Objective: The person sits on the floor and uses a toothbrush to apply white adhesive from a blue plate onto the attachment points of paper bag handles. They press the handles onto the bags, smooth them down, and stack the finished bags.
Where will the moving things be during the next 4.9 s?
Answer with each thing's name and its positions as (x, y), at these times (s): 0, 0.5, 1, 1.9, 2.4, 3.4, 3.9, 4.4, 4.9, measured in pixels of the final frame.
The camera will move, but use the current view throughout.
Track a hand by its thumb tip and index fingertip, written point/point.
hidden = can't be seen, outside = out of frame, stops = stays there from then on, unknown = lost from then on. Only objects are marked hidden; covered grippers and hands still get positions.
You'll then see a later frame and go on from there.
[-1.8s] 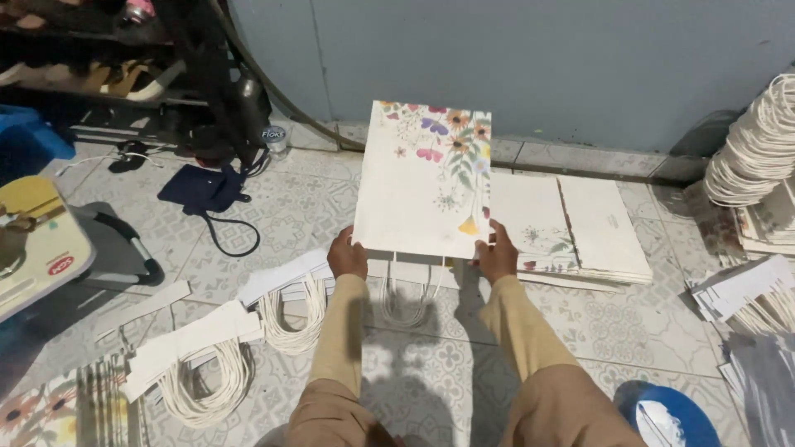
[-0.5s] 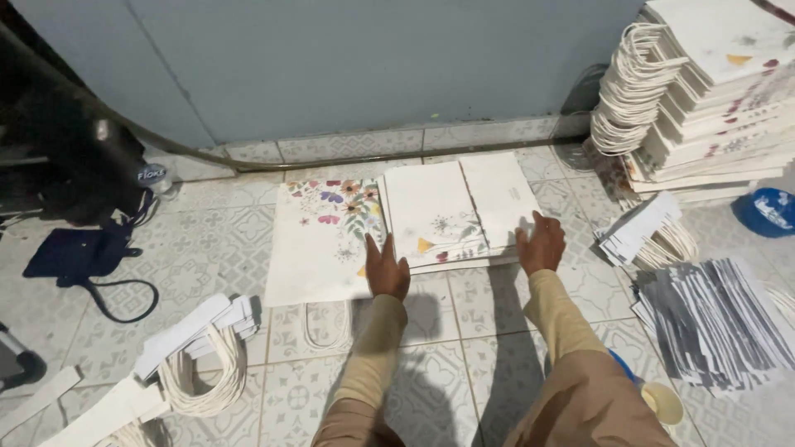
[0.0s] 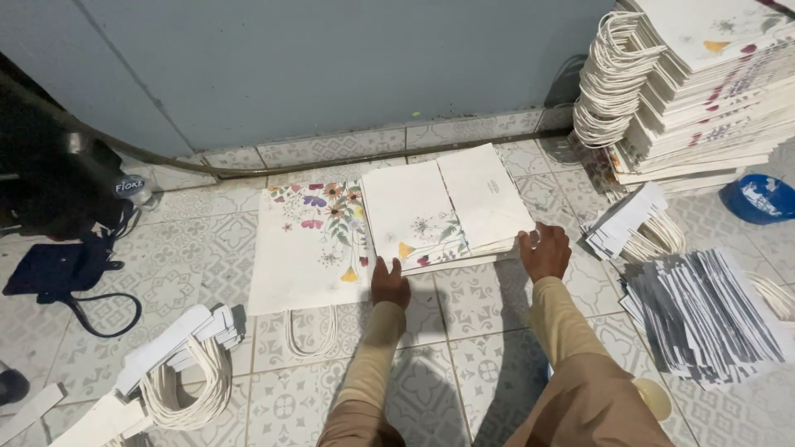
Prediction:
folded floral paper bag without handles: (445, 206) (448, 194) (348, 343) (352, 421) (357, 407) (360, 396) stops
white cord handle with paper strip: (87, 426) (87, 426) (87, 426) (87, 426) (87, 426) (74, 424) (46, 445) (230, 393) (400, 424)
left hand: (404, 275)/(395, 255) (403, 278)/(390, 259) (260, 332)/(226, 303) outside outside outside outside outside (368, 437)/(366, 433)
right hand: (522, 233)/(537, 228) (492, 223)/(494, 215) (457, 259)/(441, 241) (333, 370)/(316, 335) (314, 395)/(304, 352) outside outside outside outside/(419, 435)

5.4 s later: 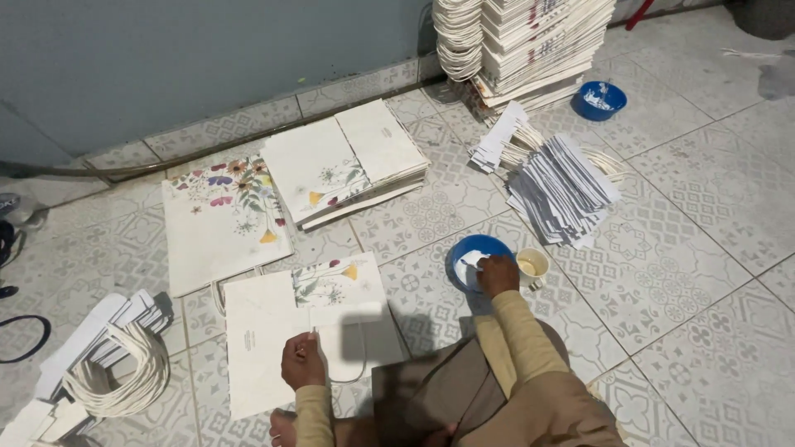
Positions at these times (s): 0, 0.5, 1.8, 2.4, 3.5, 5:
white cord handle with paper strip: (342, 318) (270, 354) (250, 375) (228, 390) (228, 391) (243, 381)
blue-headed toothbrush: (476, 266) (476, 263) (401, 301) (261, 377) (290, 344) (271, 376)
left hand: (311, 338)/(311, 339) (304, 346)/(309, 339) (300, 358)/(300, 348) (292, 368)/(304, 344) (287, 367)/(297, 342) (304, 371)/(310, 346)
right hand: (481, 273)/(480, 265) (487, 269)/(485, 269) (418, 316)/(412, 307) (302, 383)/(281, 371) (326, 363)/(310, 348) (315, 392)/(290, 377)

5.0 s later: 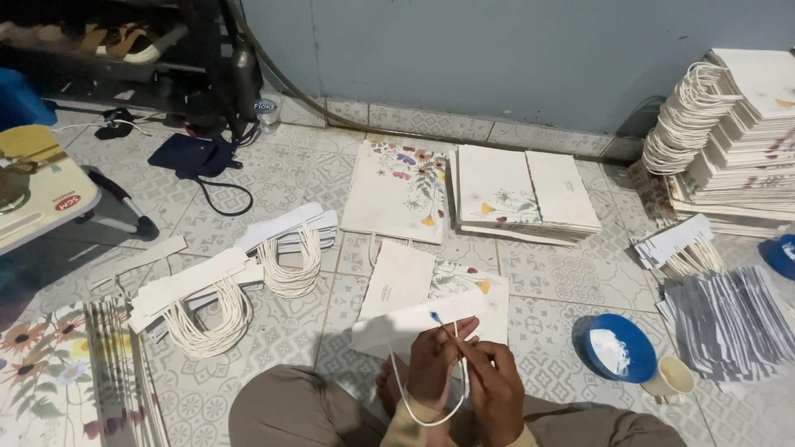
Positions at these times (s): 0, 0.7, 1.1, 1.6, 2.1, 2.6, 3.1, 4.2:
blue-headed toothbrush: (448, 332) (439, 334) (481, 312) (478, 318) (437, 338) (467, 329) (497, 320) (466, 326)
right hand: (467, 367)/(460, 341) (461, 365)/(453, 341) (494, 346)/(490, 325) (495, 351)/(492, 330) (460, 366)/(453, 343) (493, 344)/(485, 329) (527, 337)/(516, 320) (496, 348)/(488, 331)

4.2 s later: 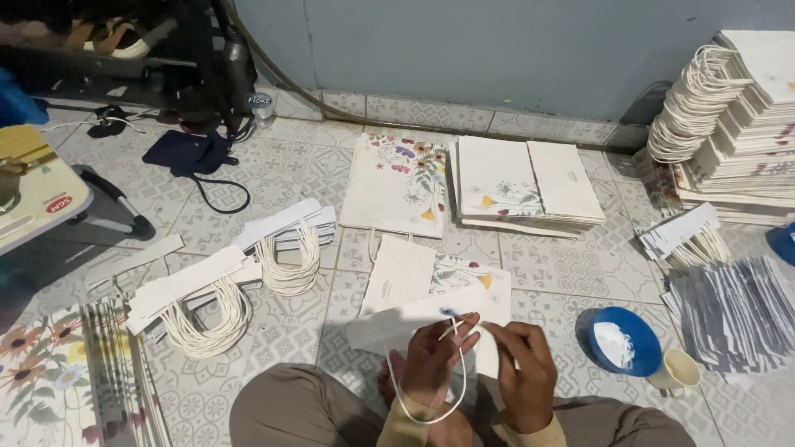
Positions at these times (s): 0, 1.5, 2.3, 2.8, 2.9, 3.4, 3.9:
white cord handle with paper strip: (414, 318) (413, 326) (414, 322) (414, 324) (415, 323) (420, 331) (451, 310)
blue-headed toothbrush: (467, 320) (481, 307) (504, 302) (486, 312) (495, 311) (481, 348) (575, 319)
left hand: (457, 340)/(458, 324) (457, 338)/(465, 321) (457, 340)/(459, 321) (458, 339)/(464, 323) (462, 342)/(464, 325) (458, 347)/(460, 331) (433, 340)/(443, 333)
right hand: (497, 343)/(489, 325) (495, 339)/(491, 318) (518, 336)/(518, 318) (505, 341)/(503, 320) (511, 338)/(508, 322) (472, 368)/(470, 374) (578, 339)/(563, 323)

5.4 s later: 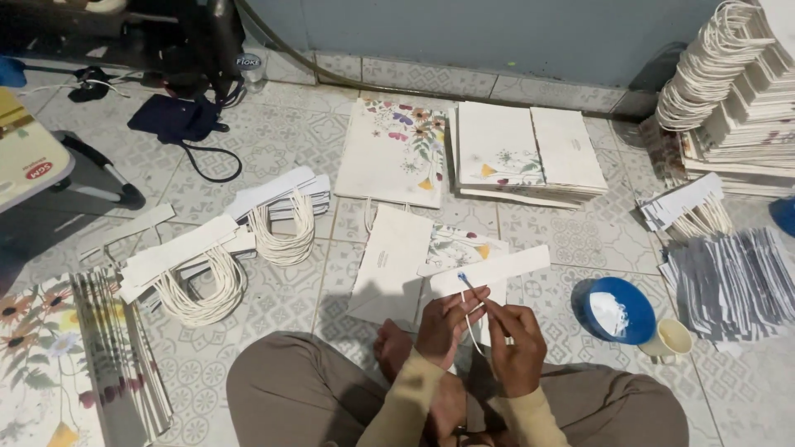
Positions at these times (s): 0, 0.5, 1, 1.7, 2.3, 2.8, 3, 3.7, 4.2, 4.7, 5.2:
white cord handle with paper strip: (488, 272) (485, 269) (481, 270) (477, 269) (473, 267) (466, 263) (470, 265) (469, 265) (468, 265) stops
blue-headed toothbrush: (475, 292) (496, 283) (453, 294) (439, 293) (448, 286) (481, 280) (448, 292) (458, 287) (463, 286) (445, 296) (489, 283)
left hand: (470, 306)/(481, 293) (463, 304)/(476, 292) (457, 304)/(468, 295) (453, 302)/(466, 289) (452, 301)/(465, 287) (447, 298)/(459, 284) stops
right hand: (490, 319)/(488, 303) (506, 313)/(505, 293) (474, 322)/(469, 302) (458, 321)/(451, 300) (463, 316)/(458, 296) (492, 310)/(489, 290) (464, 319)/(458, 299) (469, 314)/(466, 296) (476, 314)/(474, 296) (464, 325)/(457, 306) (498, 315)/(496, 294)

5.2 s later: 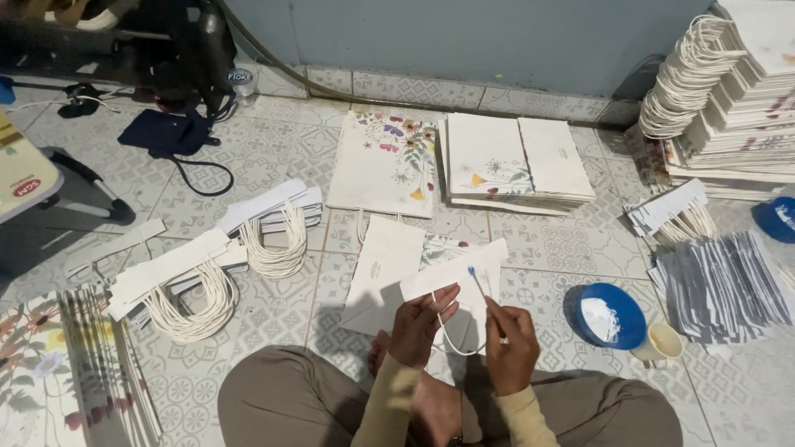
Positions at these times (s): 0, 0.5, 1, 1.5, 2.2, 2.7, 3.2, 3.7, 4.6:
blue-headed toothbrush: (481, 288) (424, 305) (447, 298) (431, 304) (611, 325) (589, 312) (481, 297) (480, 294) (467, 292)
left hand: (439, 304)/(449, 294) (435, 304)/(447, 293) (441, 307)/(449, 293) (432, 309)/(445, 293) (420, 311)/(426, 295) (435, 309)/(445, 296) (445, 314)/(452, 294) (446, 307)/(454, 296) (442, 306)/(452, 293)
right hand: (490, 320)/(488, 299) (444, 332)/(435, 312) (460, 327)/(455, 309) (450, 334)/(443, 316) (614, 335)/(605, 328) (592, 332)/(588, 321) (497, 318)/(494, 305) (503, 323)/(499, 303) (486, 319)/(483, 303)

